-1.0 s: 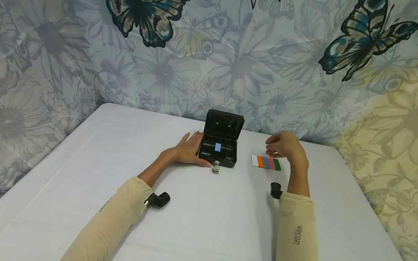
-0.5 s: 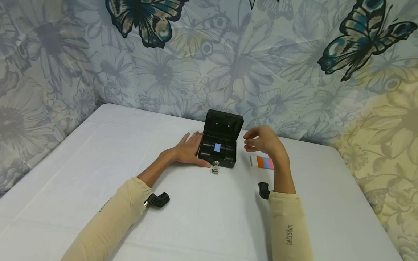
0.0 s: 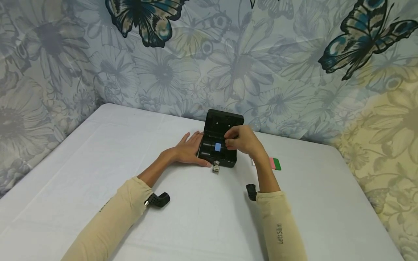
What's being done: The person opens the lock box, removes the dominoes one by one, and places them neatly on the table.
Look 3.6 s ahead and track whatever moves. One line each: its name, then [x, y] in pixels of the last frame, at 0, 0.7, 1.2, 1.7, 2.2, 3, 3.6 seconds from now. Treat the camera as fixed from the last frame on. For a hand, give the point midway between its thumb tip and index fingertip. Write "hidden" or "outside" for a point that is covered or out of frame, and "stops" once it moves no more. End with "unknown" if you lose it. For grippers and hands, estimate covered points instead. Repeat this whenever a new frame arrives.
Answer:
light blue domino: [218, 147] [214, 146] [214, 146] [214, 145] [215, 143] [224, 138] [253, 135]
right hand: [231, 140] [222, 145] [221, 144] [218, 144] [221, 141] [231, 134] [259, 132]

